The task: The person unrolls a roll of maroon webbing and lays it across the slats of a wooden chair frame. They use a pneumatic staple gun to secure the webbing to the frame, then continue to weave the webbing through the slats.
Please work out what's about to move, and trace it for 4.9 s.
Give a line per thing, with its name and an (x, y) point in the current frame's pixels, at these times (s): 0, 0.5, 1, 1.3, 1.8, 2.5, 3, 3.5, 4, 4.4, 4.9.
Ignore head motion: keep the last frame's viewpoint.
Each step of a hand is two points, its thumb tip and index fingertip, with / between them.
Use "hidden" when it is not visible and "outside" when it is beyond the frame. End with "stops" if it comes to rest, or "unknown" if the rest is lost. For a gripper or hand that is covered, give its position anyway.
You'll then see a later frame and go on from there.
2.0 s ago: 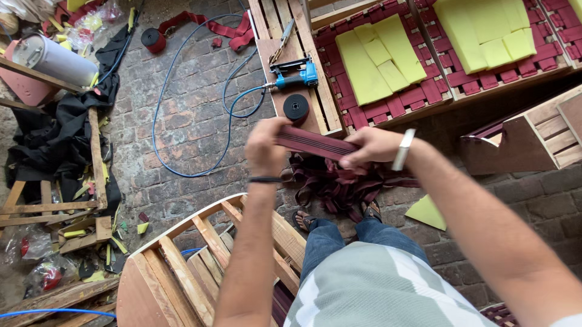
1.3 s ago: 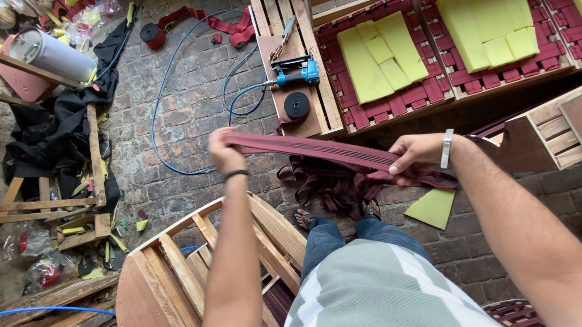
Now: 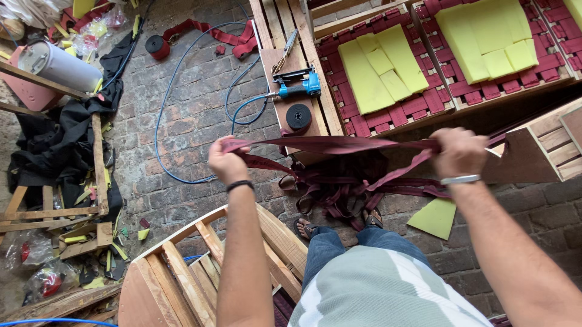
maroon webbing strap with black stripes: (335, 145) (340, 156) (312, 153) (330, 156) (319, 161) (344, 174) (331, 167) (319, 154) (335, 145) (303, 145) (330, 164)
left hand: (230, 153)/(231, 136) (279, 149)/(286, 134) (250, 138)/(255, 128) (288, 168)/(282, 134) (233, 138)/(214, 118) (320, 163)/(312, 128) (278, 157)/(266, 130) (229, 135)/(228, 124) (288, 125)/(292, 118) (214, 124)/(219, 116) (264, 149)/(269, 132)
right hand: (426, 143)/(438, 143) (411, 164)/(419, 126) (364, 184)/(371, 183) (363, 182)/(368, 182) (395, 190)/(392, 192) (379, 186)/(379, 188) (395, 188)/(395, 190) (407, 184)/(404, 185) (388, 176)/(381, 174) (393, 197)/(389, 196) (387, 180)/(384, 154)

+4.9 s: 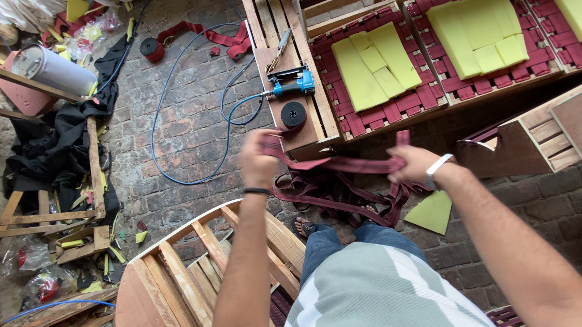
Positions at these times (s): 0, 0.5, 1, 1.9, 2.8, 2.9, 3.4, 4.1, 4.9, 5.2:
maroon webbing strap with black stripes: (335, 164) (312, 141) (344, 152) (318, 157) (330, 181) (337, 188) (288, 206) (214, 225) (221, 211) (228, 206)
left hand: (269, 149)/(274, 132) (228, 124)/(231, 112) (316, 146)/(327, 131) (240, 142)/(223, 133) (321, 190)/(306, 163) (336, 192)/(326, 168) (284, 205)/(286, 199) (205, 228)/(207, 222) (207, 216)/(212, 214) (211, 214)/(216, 212)
right hand: (392, 181)/(388, 155) (388, 182)/(385, 180) (370, 172)/(364, 172) (391, 178)/(391, 181) (351, 170)/(340, 160) (336, 180)/(330, 177) (289, 192)/(283, 195) (195, 221)/(186, 219) (200, 206)/(198, 207) (202, 207)/(200, 208)

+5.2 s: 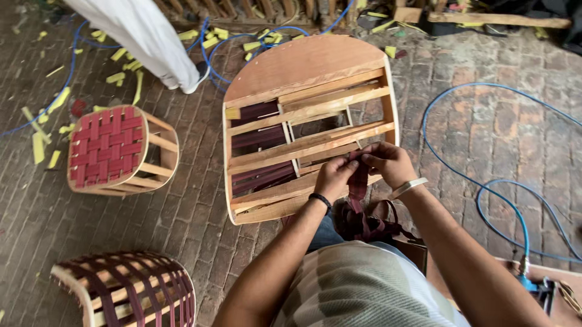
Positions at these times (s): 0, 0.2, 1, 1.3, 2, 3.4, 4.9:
maroon webbing strap with black stripes: (358, 182) (359, 184) (367, 188) (375, 185) (374, 180) (356, 142) (354, 144)
blue pneumatic staple gun: (537, 292) (537, 292) (537, 292) (537, 292) (524, 282) (388, 93) (375, 90)
left hand: (355, 163)/(356, 165) (357, 166)/(358, 168) (370, 170)/(370, 175) (380, 173)/(380, 176) (377, 171)/(378, 173) (356, 97)/(351, 101) (361, 99)/(354, 114)
right hand: (366, 157)/(365, 153) (366, 157)/(364, 154) (381, 165)/(379, 162) (463, 185)/(459, 181) (527, 286)/(519, 275) (374, 127)/(377, 131) (370, 125)/(375, 130)

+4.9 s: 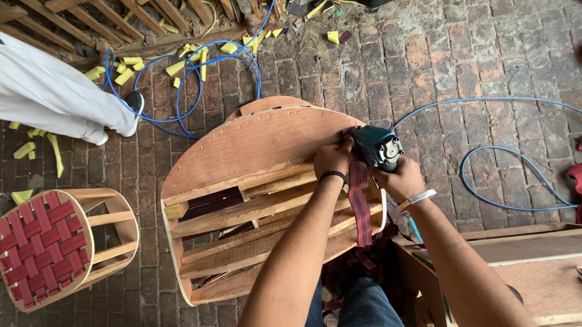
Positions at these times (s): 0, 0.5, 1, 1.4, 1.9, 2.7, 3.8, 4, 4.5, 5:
maroon webbing strap with black stripes: (358, 193) (355, 190) (355, 187) (355, 186) (355, 182) (357, 181) (349, 197) (351, 187) (353, 173) (333, 176)
blue pneumatic staple gun: (378, 148) (371, 145) (374, 145) (375, 145) (408, 149) outside outside outside hidden hidden
rounded slatted wooden chair frame: (268, 202) (268, 202) (268, 202) (268, 202) (268, 202) (268, 202) (274, 203) (277, 204) (281, 201) (268, 208)
left hand: (351, 139)/(347, 157) (349, 142)/(346, 154) (349, 145)/(346, 152) (350, 144)/(348, 152) (351, 145)/(343, 148) (333, 171)/(325, 160) (310, 194)/(294, 181) (315, 182)/(297, 169) (323, 200)/(306, 176) (322, 224)/(309, 230)
right hand: (375, 172)/(381, 175) (370, 168)/(381, 169) (371, 167)/(378, 168) (370, 166)/(378, 167) (395, 171)/(398, 168) outside/(576, 299) (387, 265)/(387, 250) (356, 256)/(377, 232) (358, 229)/(364, 211) (339, 230)/(349, 209)

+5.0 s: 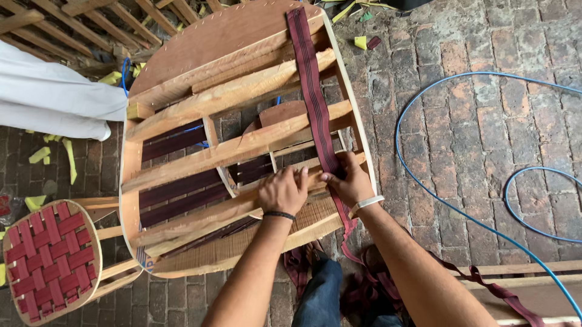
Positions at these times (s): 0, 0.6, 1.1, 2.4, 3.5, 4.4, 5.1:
maroon webbing strap with black stripes: (318, 118) (337, 130) (341, 125) (325, 139) (350, 89) (363, 43) (356, 23)
rounded slatted wooden chair frame: (244, 145) (238, 152) (239, 159) (226, 199) (256, 101) (260, 70) (260, 70)
left hand: (303, 170)/(291, 182) (292, 145)/(283, 158) (296, 144)/(287, 163) (232, 249)/(237, 257) (269, 64)/(277, 75) (364, 35)/(359, 51) (358, 34)/(361, 50)
right hand: (321, 173)/(334, 154) (355, 210)/(353, 221) (348, 198)/(348, 208) (339, 207)/(350, 234) (352, 42)/(350, 62) (360, 53)/(359, 69) (363, 65)/(365, 53)

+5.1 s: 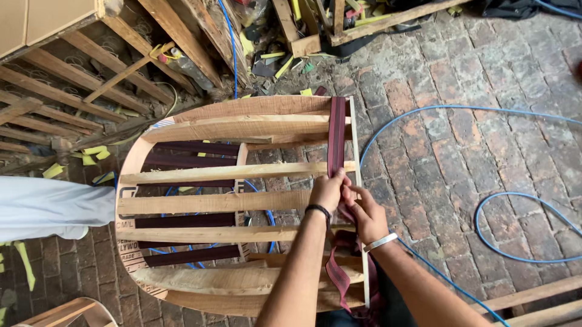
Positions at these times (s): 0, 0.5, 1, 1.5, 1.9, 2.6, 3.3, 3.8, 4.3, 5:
maroon webbing strap with black stripes: (336, 159) (331, 177) (322, 159) (320, 130) (334, 179) (339, 188) (343, 187) (313, 177) (316, 184) (335, 183)
rounded slatted wooden chair frame: (241, 204) (246, 200) (246, 199) (242, 199) (243, 197) (235, 190) (236, 193) (237, 188) stops
left hand: (341, 169)/(347, 186) (330, 221)/(339, 240) (305, 80)/(316, 103) (324, 136)/(332, 160) (340, 242)/(347, 266) (343, 275)/(347, 295) (348, 273)/(344, 290) (330, 258)/(326, 272) (333, 262)/(327, 275) (345, 259)/(336, 268)
right hand: (354, 204)/(352, 189) (347, 182)/(356, 167) (348, 184)/(356, 171) (351, 188)/(360, 172) (354, 186)/(360, 171) (353, 186)/(360, 171) (363, 205)/(373, 187) outside outside outside/(532, 319)

